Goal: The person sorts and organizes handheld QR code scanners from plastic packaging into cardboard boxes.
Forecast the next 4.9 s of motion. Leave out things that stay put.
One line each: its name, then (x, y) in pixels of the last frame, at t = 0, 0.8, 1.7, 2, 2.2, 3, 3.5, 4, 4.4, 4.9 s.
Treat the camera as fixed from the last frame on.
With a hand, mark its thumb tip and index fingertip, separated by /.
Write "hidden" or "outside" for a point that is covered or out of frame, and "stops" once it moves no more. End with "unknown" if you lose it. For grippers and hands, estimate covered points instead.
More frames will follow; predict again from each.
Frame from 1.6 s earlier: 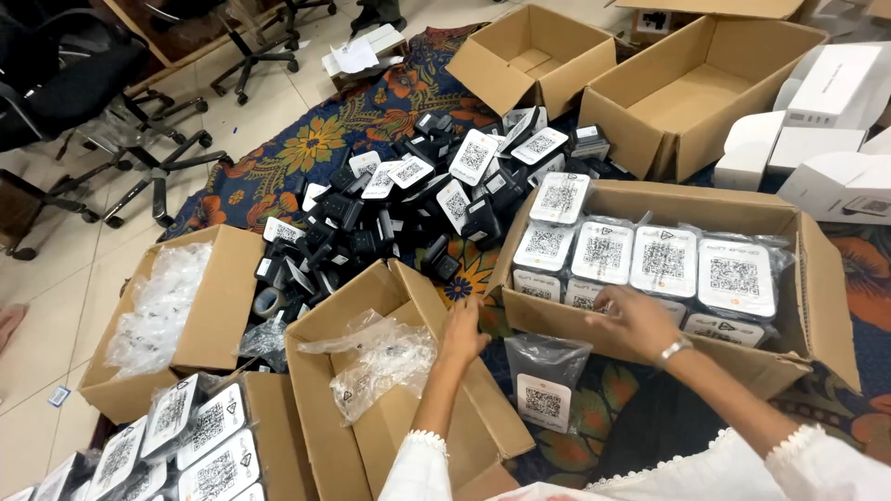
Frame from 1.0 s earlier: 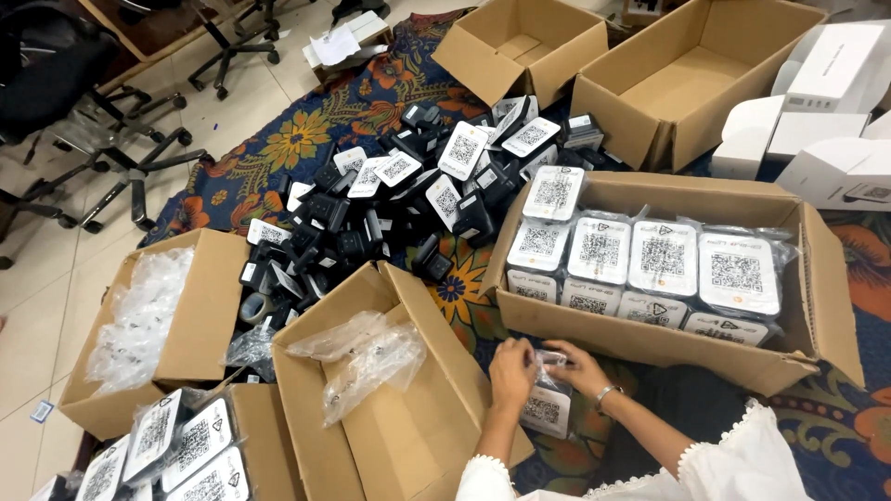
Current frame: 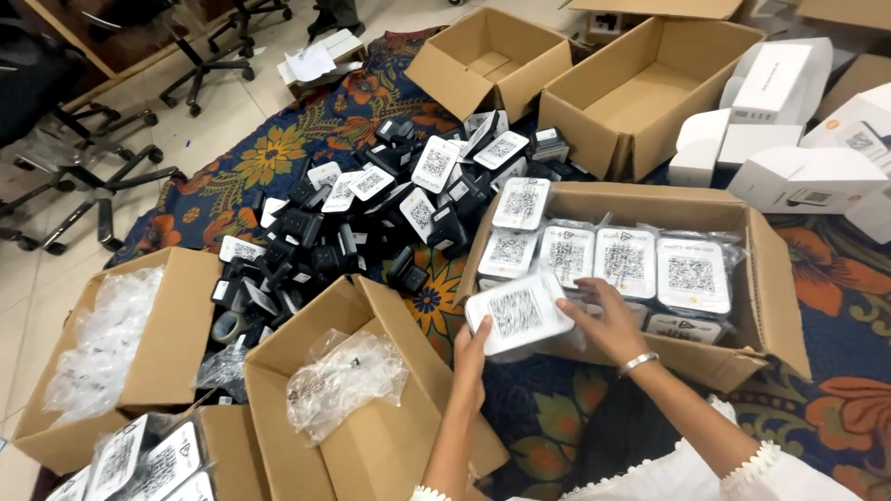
QR code scanner in clear bag: (518, 313) (580, 203) (569, 194) stops
clear plastic bag: hidden hidden hidden hidden (382, 356) (417, 386) (406, 371) (380, 356) stops
left hand: (493, 320)/(497, 316) (571, 232)/(573, 248) (347, 400)/(348, 398) (363, 389)/(357, 386) (364, 384)/(359, 382) (409, 381)/(408, 367) (385, 375)/(387, 342) (367, 368)/(355, 331) (372, 379)/(361, 337) (361, 373)/(357, 340)
right hand: (562, 308)/(578, 289) (592, 218)/(608, 197) (413, 424)/(397, 400) (409, 389)/(410, 368) (410, 375)/(409, 368) (424, 408)/(424, 391) (420, 400)/(417, 385) (402, 271)/(414, 246) (408, 267)/(414, 268) (451, 282)/(467, 241)

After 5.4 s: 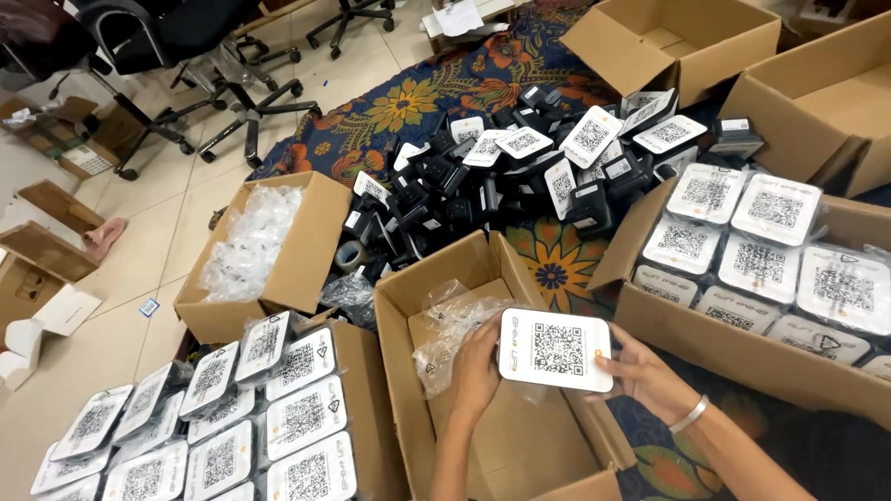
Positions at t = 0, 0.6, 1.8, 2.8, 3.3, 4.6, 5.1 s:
black scanner with white QR face: (555, 349) (542, 374) (510, 418) (508, 410) (513, 415) (775, 275) (844, 231)
clear plastic bag: (512, 369) (533, 370) (513, 395) (506, 389) (515, 398) (774, 275) (844, 231)
left hand: (498, 357)/(506, 314) (519, 371)/(541, 323) (479, 361)/(484, 363) (489, 358)/(488, 356) (505, 367)/(500, 352) (738, 308)/(711, 287) (807, 273)/(794, 270)
right hand: (601, 358)/(589, 324) (556, 374)/(556, 338) (555, 372)/(549, 364) (509, 365)/(508, 352) (515, 375)/(520, 371) (781, 302)/(821, 272) (836, 251)/(879, 223)

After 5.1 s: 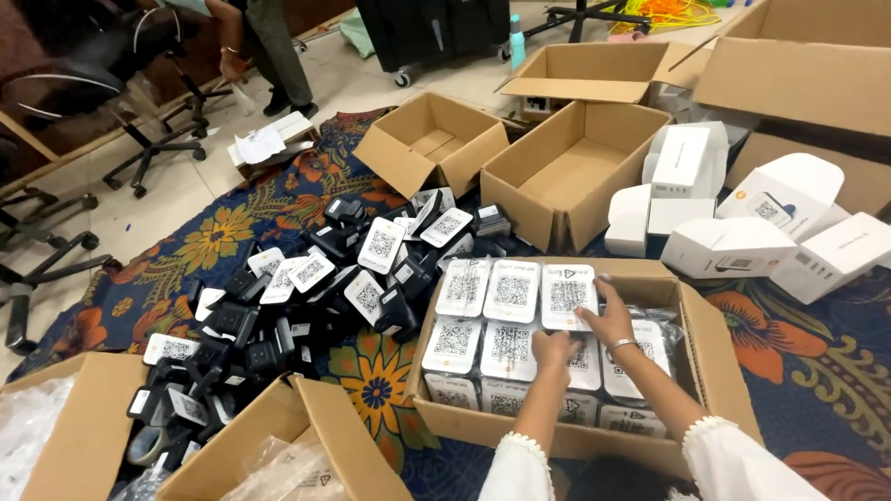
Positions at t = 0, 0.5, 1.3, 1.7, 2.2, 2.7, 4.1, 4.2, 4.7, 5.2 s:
black scanner with white QR face: (397, 315) (397, 315) (397, 315) (397, 315) (397, 315) (397, 315) (399, 293) (400, 299) (373, 365) (459, 487)
clear plastic bag: hidden hidden (305, 475) (294, 485) outside outside (287, 390) (287, 392) (300, 390) (367, 420)
left hand: (566, 332)/(560, 330) (441, 429)/(447, 413) outside/(311, 485) outside/(271, 490) outside/(282, 486) outside (347, 427)/(338, 385) (347, 427)/(337, 386) (355, 426)/(347, 387) (386, 477)/(392, 435)
right hand: (576, 309)/(596, 279) (518, 345)/(529, 313) (350, 477)/(347, 456) (336, 500)/(319, 486) outside outside (396, 324)/(394, 305) (401, 322)/(398, 314) (386, 368)/(400, 352) (464, 495)/(483, 476)

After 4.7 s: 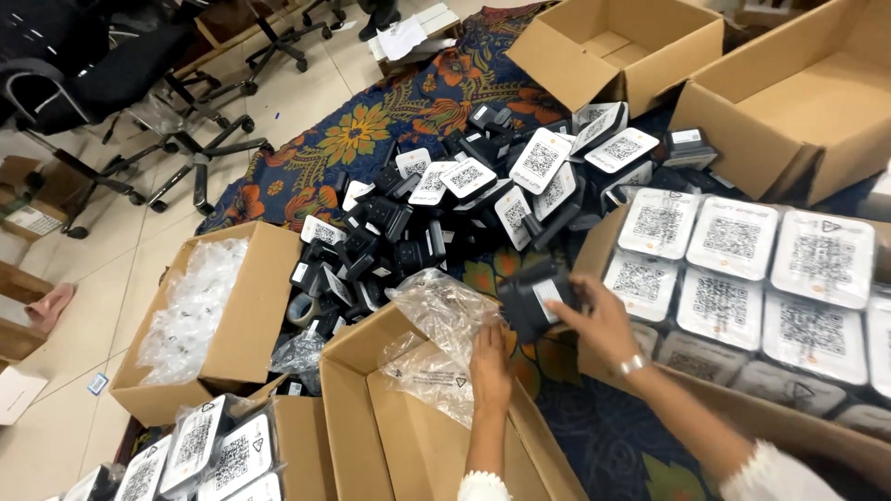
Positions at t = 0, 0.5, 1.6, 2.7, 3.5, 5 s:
black scanner with white QR face: (536, 301) (594, 442) (644, 444) (589, 498) (513, 462) (500, 443)
clear plastic bag: (445, 309) (523, 356) (525, 420) (549, 443) (492, 445) (448, 411)
left hand: (497, 355)/(493, 315) (535, 416)/(550, 377) (487, 418)/(499, 384) (514, 468)/(541, 412) outside/(534, 441) (473, 488)/(437, 459)
right hand: (551, 307)/(564, 292) (597, 448)/(617, 434) (671, 461)/(661, 439) outside/(588, 446) (551, 454)/(544, 439) (551, 450)/(531, 448)

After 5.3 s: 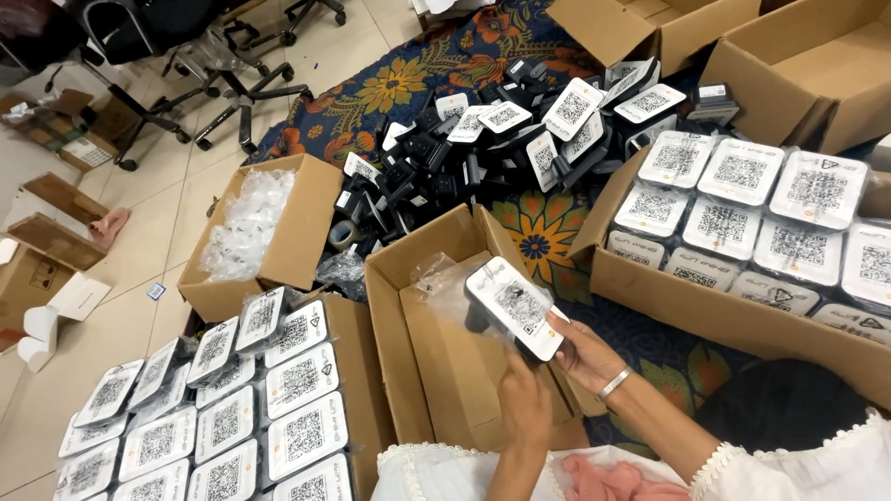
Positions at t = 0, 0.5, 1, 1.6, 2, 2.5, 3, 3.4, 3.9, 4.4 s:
black scanner with white QR face: (515, 308) (503, 325) (506, 324) (491, 344) (488, 384) (485, 379) (485, 379) (485, 379) (487, 384) (498, 390)
clear plastic bag: (494, 302) (500, 320) (501, 317) (502, 343) (490, 375) (483, 368) (483, 368) (488, 358) (493, 370) (502, 384)
left hand: (528, 364)/(504, 336) (534, 348)/(517, 331) (493, 346)/(488, 327) (537, 364)/(529, 345) (499, 342)/(487, 331) (459, 341)/(475, 335) (407, 318)/(398, 303) (460, 321)/(463, 317) (486, 348)/(489, 342) (490, 382)/(505, 358)
right hand: (556, 316)/(541, 317) (537, 335)/(528, 331) (534, 334)/(526, 326) (508, 337)/(509, 346) (485, 343)/(488, 346) (518, 361)/(499, 348) (507, 310)/(512, 290) (505, 342)/(505, 328) (501, 362)/(497, 330) (517, 357)/(514, 351)

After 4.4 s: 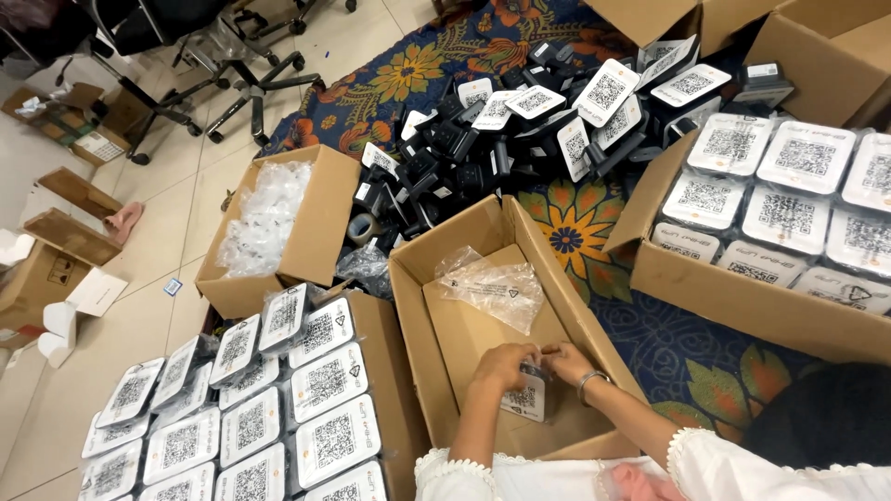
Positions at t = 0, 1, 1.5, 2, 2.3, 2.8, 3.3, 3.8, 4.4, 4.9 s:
black scanner with white QR face: (525, 394) (739, 255) outside outside outside stops
clear plastic bag: (528, 387) (734, 255) outside outside outside stops
clear plastic bag: (490, 288) (490, 288) (490, 288) (490, 288) (490, 288) (490, 288) (484, 291) (553, 321) (519, 293) (554, 302)
left hand: (517, 387)/(532, 363) (732, 291)/(720, 282) outside outside (851, 237)/(827, 205) (495, 329)/(481, 318) (502, 331)/(496, 316) (517, 320)/(516, 305) (494, 301)/(498, 296) (569, 308)/(536, 274)
right hand: (541, 358)/(537, 352) (774, 285)/(793, 251) outside outside outside (538, 337)/(527, 322) (529, 337)/(524, 331) (534, 299)/(529, 293) (571, 329)/(565, 324) (580, 324)/(587, 329)

